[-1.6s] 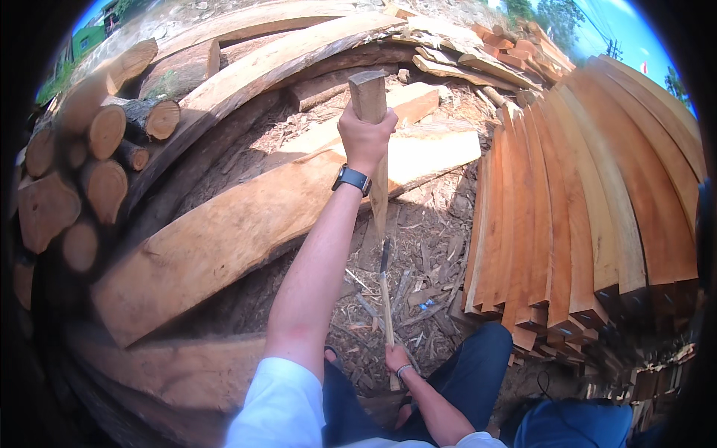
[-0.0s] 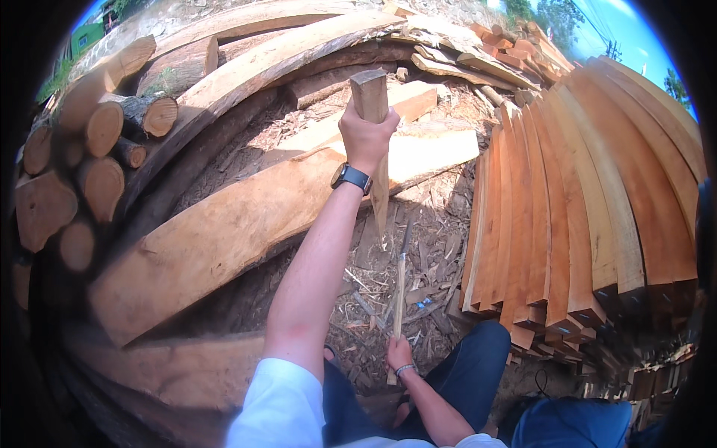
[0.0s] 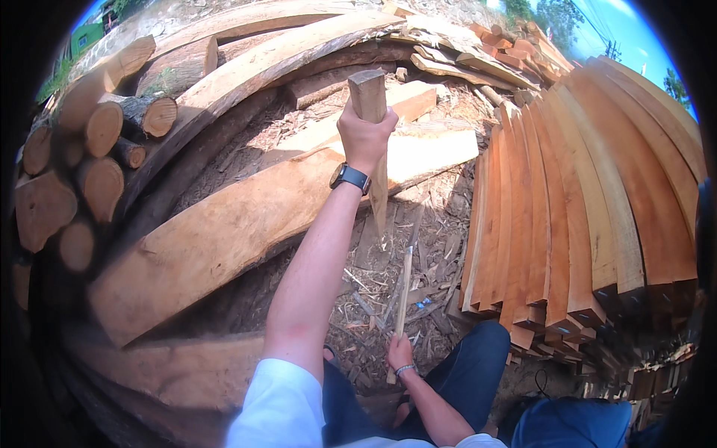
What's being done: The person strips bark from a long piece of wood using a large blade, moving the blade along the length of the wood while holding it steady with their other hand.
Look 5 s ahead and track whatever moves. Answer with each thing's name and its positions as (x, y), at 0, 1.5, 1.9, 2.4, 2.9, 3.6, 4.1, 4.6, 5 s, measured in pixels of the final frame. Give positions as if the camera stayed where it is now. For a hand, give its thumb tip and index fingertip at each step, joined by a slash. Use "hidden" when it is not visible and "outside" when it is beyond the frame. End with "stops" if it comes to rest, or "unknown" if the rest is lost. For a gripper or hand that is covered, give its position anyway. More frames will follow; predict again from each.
tapered wooden stake: (380, 179) (386, 181) (383, 179) (380, 178) (369, 175) (379, 177) (374, 179) (368, 181) (364, 179)
long wooden-handled blade: (404, 286) (407, 280) (390, 294) (376, 304) (373, 310) (407, 272) (419, 270) (409, 273) (401, 274)
left hand: (391, 109)/(379, 108) (396, 110)/(384, 107) (399, 110)/(387, 108) (395, 108)/(383, 107) (379, 104)/(366, 100) (390, 108)/(374, 101) (385, 110)/(370, 103) (382, 109)/(366, 103) (374, 108)/(359, 103)
right hand: (394, 335)/(394, 342) (395, 334)/(395, 341) (391, 339)/(391, 348) (380, 346)/(385, 355) (379, 347)/(379, 353) (396, 329)/(396, 335) (400, 328)/(399, 336) (389, 330)/(388, 340) (392, 329)/(390, 339)

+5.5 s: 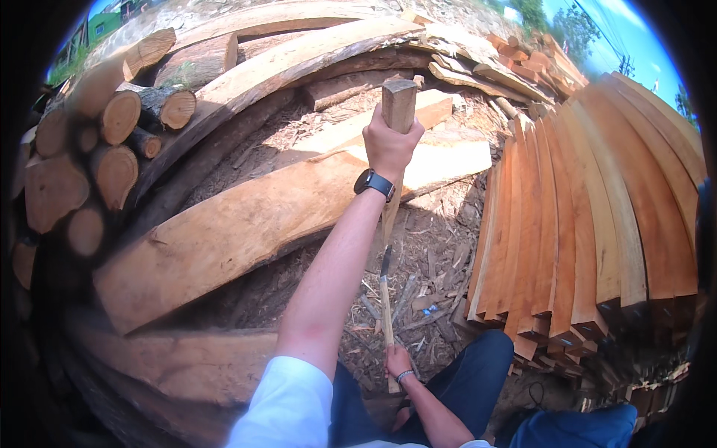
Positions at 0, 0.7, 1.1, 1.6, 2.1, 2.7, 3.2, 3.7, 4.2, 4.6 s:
tapered wooden stake: (397, 188) (397, 190) (402, 188) (398, 187) (395, 187) (399, 188) (400, 190) (398, 195) (388, 173) (365, 167)
long wooden-handled blade: (385, 305) (388, 308) (398, 303) (397, 299) (394, 303) (422, 270) (391, 307) (427, 273) (406, 294) (388, 288)
left hand: (417, 120)/(401, 112) (415, 119)/(400, 112) (414, 119)/(399, 112) (415, 119)/(402, 112) (414, 120)/(400, 114) (416, 121)/(402, 114) (420, 121)/(405, 112) (421, 120)/(405, 111) (406, 119)/(398, 115) (369, 117)/(363, 113)
right hand: (391, 343)/(384, 353) (391, 346)/(391, 359) (397, 344)/(396, 356) (406, 330)/(398, 340) (397, 340)/(396, 354) (408, 330)/(406, 340) (395, 342)/(390, 354) (410, 330)/(407, 340) (406, 334)/(397, 345) (397, 334)/(393, 341)

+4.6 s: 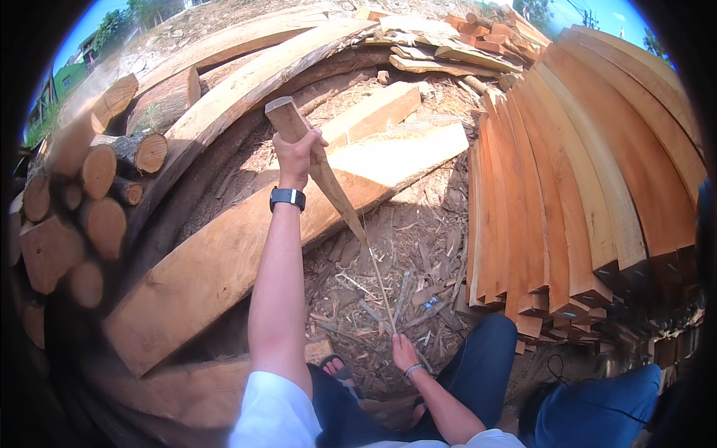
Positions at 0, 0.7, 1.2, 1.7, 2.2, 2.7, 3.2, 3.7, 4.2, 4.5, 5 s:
tapered wooden stake: (325, 177) (330, 182) (321, 189) (323, 187) (324, 188) (327, 187) (326, 187) (329, 185) (328, 184) (331, 184) (340, 180)
long wooden-handled blade: (382, 289) (384, 305) (380, 309) (370, 285) (373, 299) (378, 301) (373, 296) (384, 312) (382, 313) (379, 292) (380, 300)
left hand: (319, 128)/(314, 125) (301, 121)/(301, 137) (273, 124)/(285, 140) (272, 127)/(287, 146) (277, 124)/(291, 146) (279, 122)/(293, 145) (284, 121)/(294, 143) (296, 116)/(294, 134) (298, 116)/(297, 137) (300, 114)/(302, 138) (307, 113)/(307, 132)
right hand: (399, 333)/(397, 339) (391, 337)/(384, 351) (385, 338)/(380, 348) (384, 336)/(380, 346) (383, 337)/(377, 351) (385, 337)/(378, 348) (383, 336)/(377, 351) (386, 337)/(380, 356) (385, 337)/(380, 357) (387, 335)/(382, 350) (383, 334)/(374, 355)

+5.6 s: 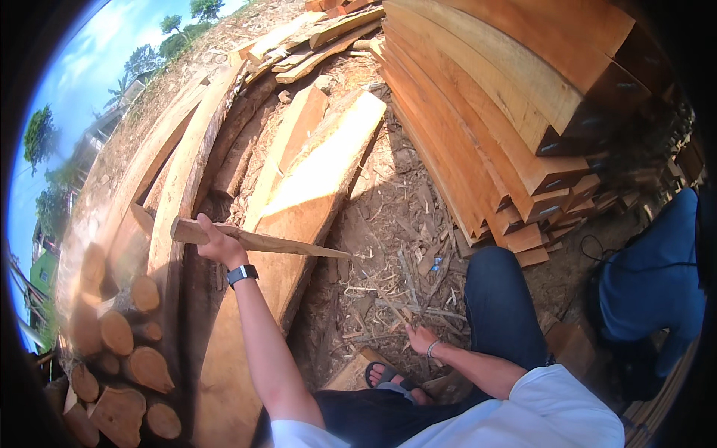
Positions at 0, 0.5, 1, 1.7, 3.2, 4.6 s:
long wooden-handled blade: (392, 309) (367, 287) (370, 287) (393, 305) (381, 296) (380, 293)

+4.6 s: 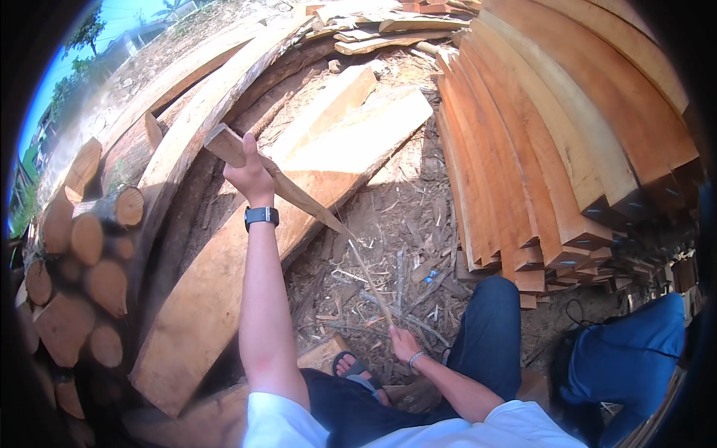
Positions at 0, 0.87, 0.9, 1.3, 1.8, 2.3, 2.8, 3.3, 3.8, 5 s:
tapered wooden stake: (282, 186) (287, 186) (286, 186) (293, 185) (292, 185) (293, 185) (307, 186) (312, 177) (310, 189) (304, 191)
long wooden-handled blade: (373, 286) (379, 291) (379, 291) (386, 284) (382, 285) (382, 273) (393, 268) (393, 286) (389, 286) (387, 280)
left hand: (249, 134)/(256, 146) (255, 134)/(261, 145) (255, 133)/(261, 145) (265, 129)/(270, 141) (262, 130)/(267, 142) (265, 128)/(267, 138) (284, 117)/(281, 128) (294, 104)/(286, 118) (285, 108)/(278, 122) (273, 114)/(268, 126)
right hand: (393, 327)/(393, 339) (397, 329)/(398, 346) (398, 329)/(399, 344) (399, 324)/(396, 334) (395, 330)/(402, 331) (397, 328)/(405, 326) (405, 319)/(413, 316) stops

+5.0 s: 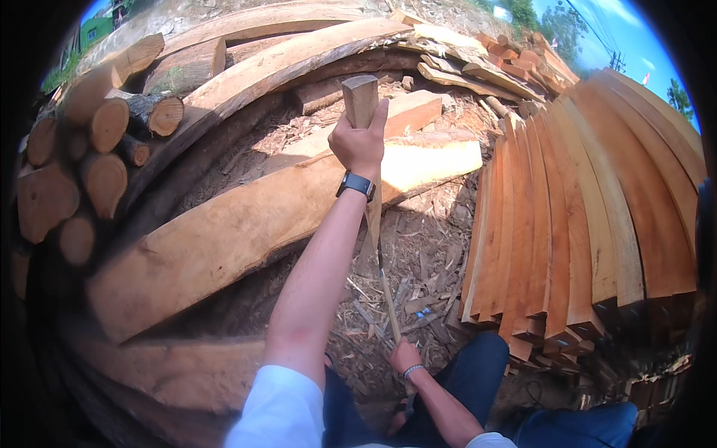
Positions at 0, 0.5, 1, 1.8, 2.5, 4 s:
long wooden-handled blade: (389, 300) (396, 281) (391, 306) (391, 297) (389, 309) (401, 270)

